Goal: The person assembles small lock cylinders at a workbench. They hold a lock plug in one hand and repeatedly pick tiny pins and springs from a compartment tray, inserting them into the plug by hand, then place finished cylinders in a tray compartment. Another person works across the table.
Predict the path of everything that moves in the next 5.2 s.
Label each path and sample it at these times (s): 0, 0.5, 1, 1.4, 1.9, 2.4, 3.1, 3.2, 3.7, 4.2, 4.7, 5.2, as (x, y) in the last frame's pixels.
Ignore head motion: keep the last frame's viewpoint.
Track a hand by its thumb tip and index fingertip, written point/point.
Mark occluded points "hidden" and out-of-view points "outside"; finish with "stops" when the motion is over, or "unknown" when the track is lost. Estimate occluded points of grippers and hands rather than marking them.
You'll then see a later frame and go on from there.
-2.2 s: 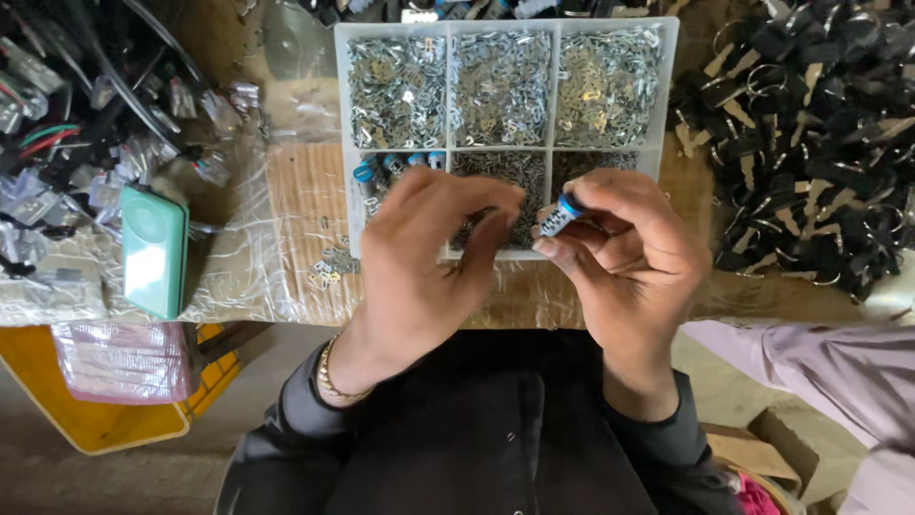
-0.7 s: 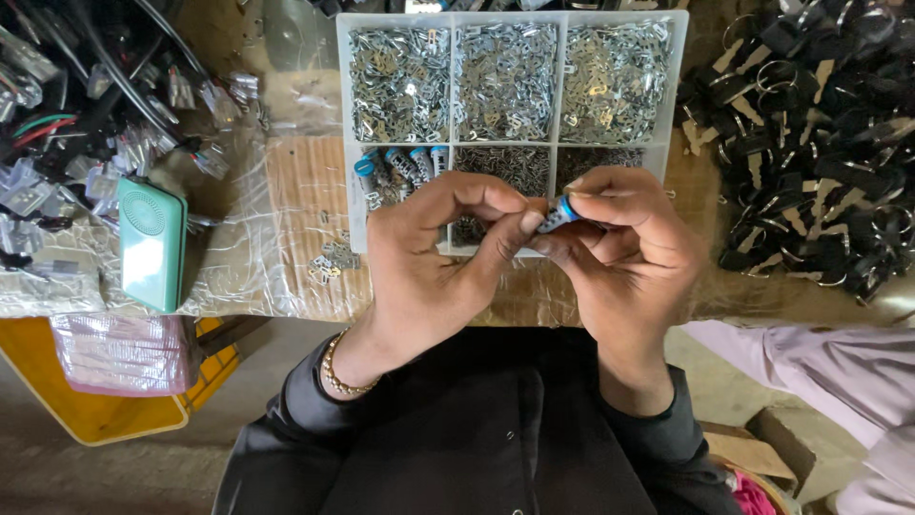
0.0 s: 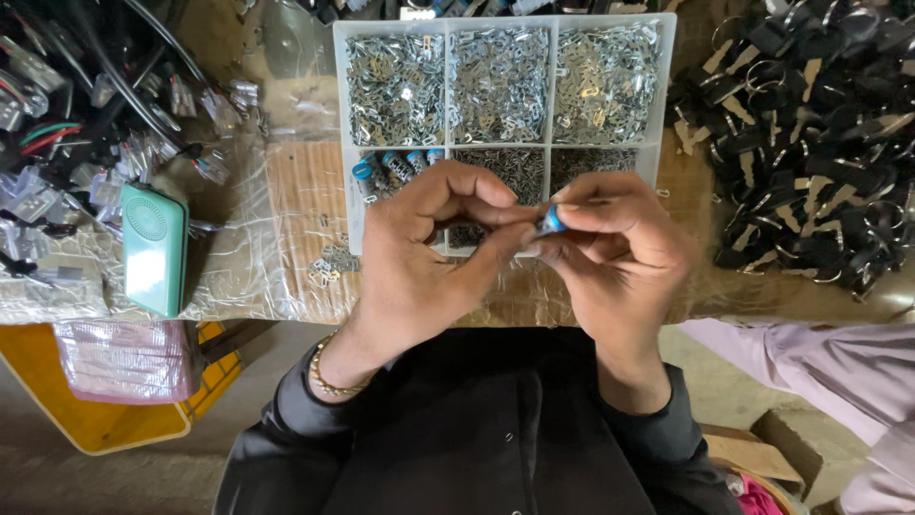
grey lock plug with blue cap: (549, 222) (649, 320) (624, 357) (790, 356) (732, 337) (537, 377) (521, 378) (524, 388) (511, 350) (484, 369) (485, 370) (550, 367)
pair of black-headed keys on a ring: hidden hidden (827, 200) (676, 372) (669, 278) stops
left hand: (519, 224)/(501, 192) (673, 182)/(688, 180) (735, 245)/(757, 226) (616, 387)/(622, 376) (432, 348)/(431, 337) (402, 366)/(394, 354) (474, 334)/(476, 288) (457, 356)/(469, 327) (480, 357)/(476, 351) (424, 342)/(400, 319) (397, 345)/(394, 340) (535, 368)/(538, 360)
right hand: (530, 241)/(561, 222) (629, 337)/(670, 308) (608, 375)/(645, 353) (752, 362)/(812, 352) (705, 354)/(766, 327) (539, 402)/(547, 361) (522, 397)/(535, 361) (521, 403)/(535, 365) (510, 372)/(515, 333) (485, 388)/(483, 350) (490, 387)/(491, 348) (549, 386)/(559, 346)

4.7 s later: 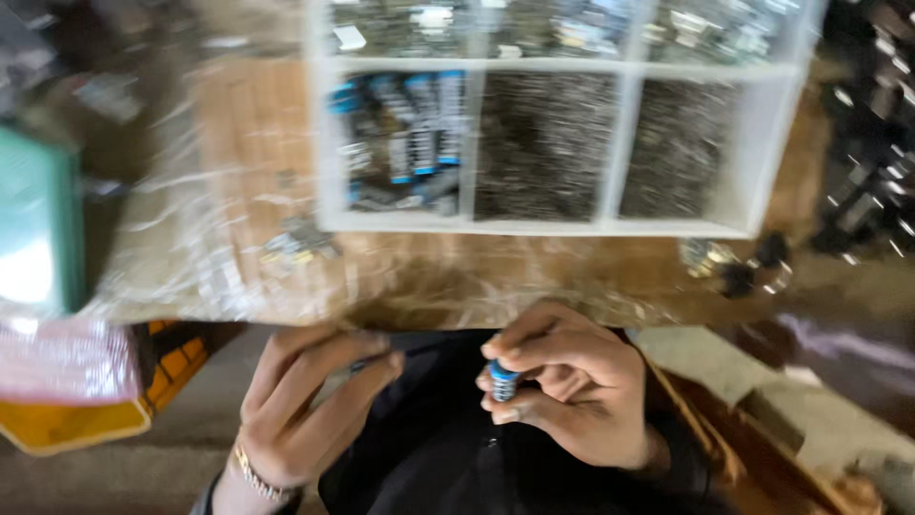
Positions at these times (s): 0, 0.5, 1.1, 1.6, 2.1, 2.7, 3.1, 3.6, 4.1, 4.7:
grey lock plug with blue cap: (502, 381) (584, 377) (551, 393) (572, 390) (586, 394) (612, 376) (618, 384) (597, 382) (589, 402) (589, 388)
left hand: (387, 349)/(384, 344) (573, 382)/(584, 376) (519, 371)/(519, 334) unknown
right hand: (508, 401)/(510, 353) (583, 400)/(596, 350) (556, 413)/(556, 371) (564, 414)/(578, 375) (581, 416)/(594, 381) (601, 400)/(620, 354) (605, 408)/(627, 364) (589, 410)/(611, 368) (589, 415)/(598, 376) (588, 411)/(601, 367)

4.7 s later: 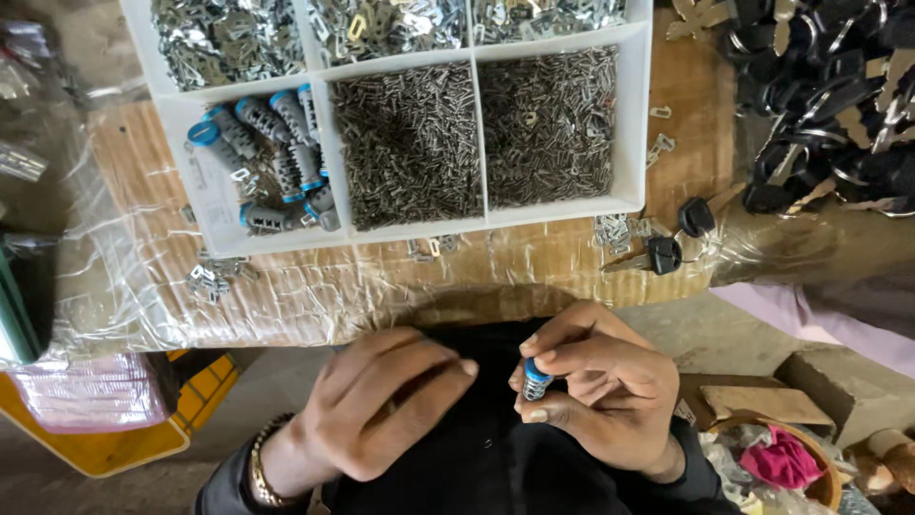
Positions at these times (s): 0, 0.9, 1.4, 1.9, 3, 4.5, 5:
grey lock plug with blue cap: (536, 379) (619, 366) (573, 368) (487, 395) (548, 364) (542, 363) (516, 388)
left hand: (446, 361)/(452, 350) (560, 318)/(577, 275) (539, 382)/(537, 373) (469, 409)/(463, 368) (424, 329)/(446, 295) (499, 381)/(490, 378) (478, 375)/(457, 346)
right hand: (537, 402)/(546, 356) (610, 396)/(630, 353) (573, 392)/(590, 340) (497, 421)/(497, 377) (548, 391)/(557, 336) (536, 379)/(557, 341) (525, 408)/(524, 359)

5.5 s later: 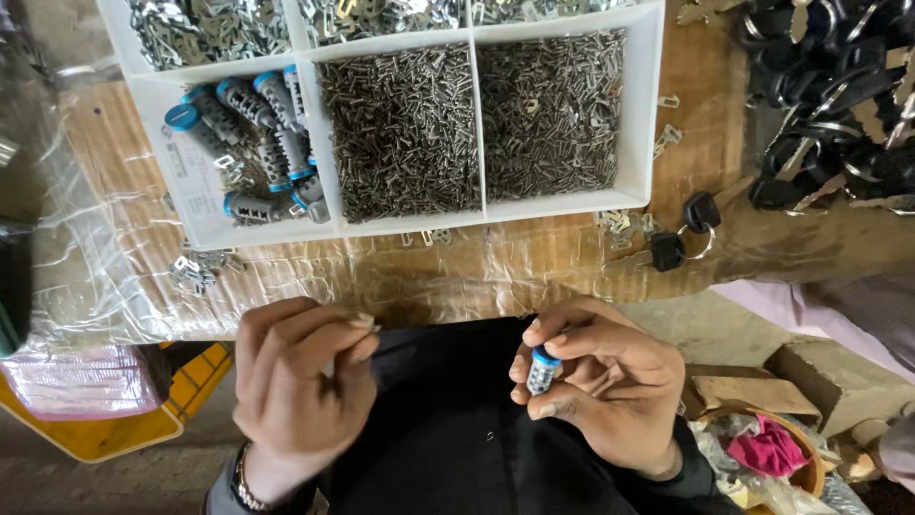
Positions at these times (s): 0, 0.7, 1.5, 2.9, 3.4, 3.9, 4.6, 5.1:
grey lock plug with blue cap: (542, 370) (497, 390) (639, 392) (532, 352) (539, 354) (688, 341) (787, 343) (485, 376)
pair of black-headed keys on a ring: (685, 233) (685, 233) (685, 233) (685, 233) (685, 233) (685, 233) (698, 234) (404, 396)
left hand: (396, 323)/(374, 324) (486, 422)/(480, 390) (524, 325)/(520, 279) (509, 376)/(506, 366) (523, 376)/(518, 375) outside/(671, 487) (635, 301)/(663, 260) (436, 411)/(430, 401)
right hand: (540, 398)/(552, 341) (512, 413)/(506, 372) (641, 410)/(648, 363) (529, 381)/(542, 330) (539, 388)/(552, 331) (704, 354)/(698, 306) (777, 351)/(799, 327) (497, 369)/(496, 343)

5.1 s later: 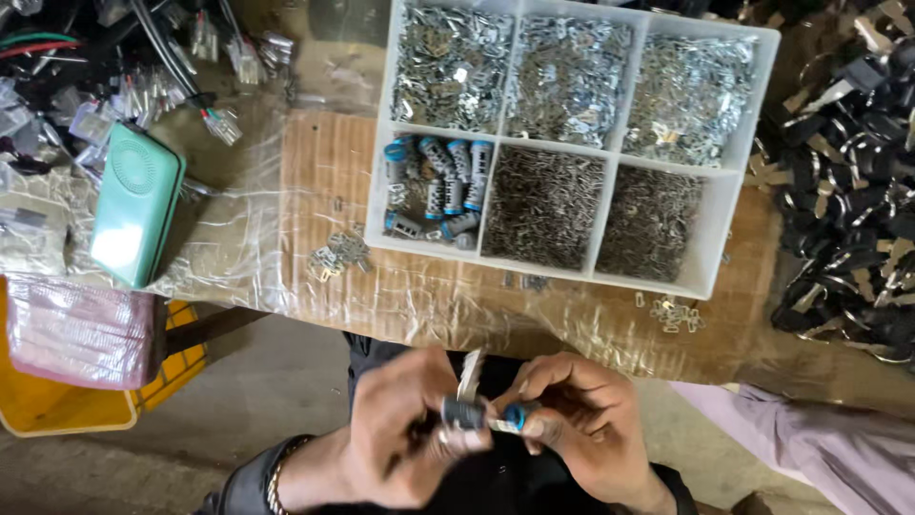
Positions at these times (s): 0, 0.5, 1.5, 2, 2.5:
left hand: (481, 434)/(483, 421) (480, 494)/(479, 485) (440, 233)/(448, 194) (406, 166)/(419, 156) (557, 243)/(536, 207)
right hand: (534, 413)/(534, 391) (505, 446)/(513, 438) (535, 492)/(544, 409) (554, 224)/(540, 198) (636, 197)/(629, 158)

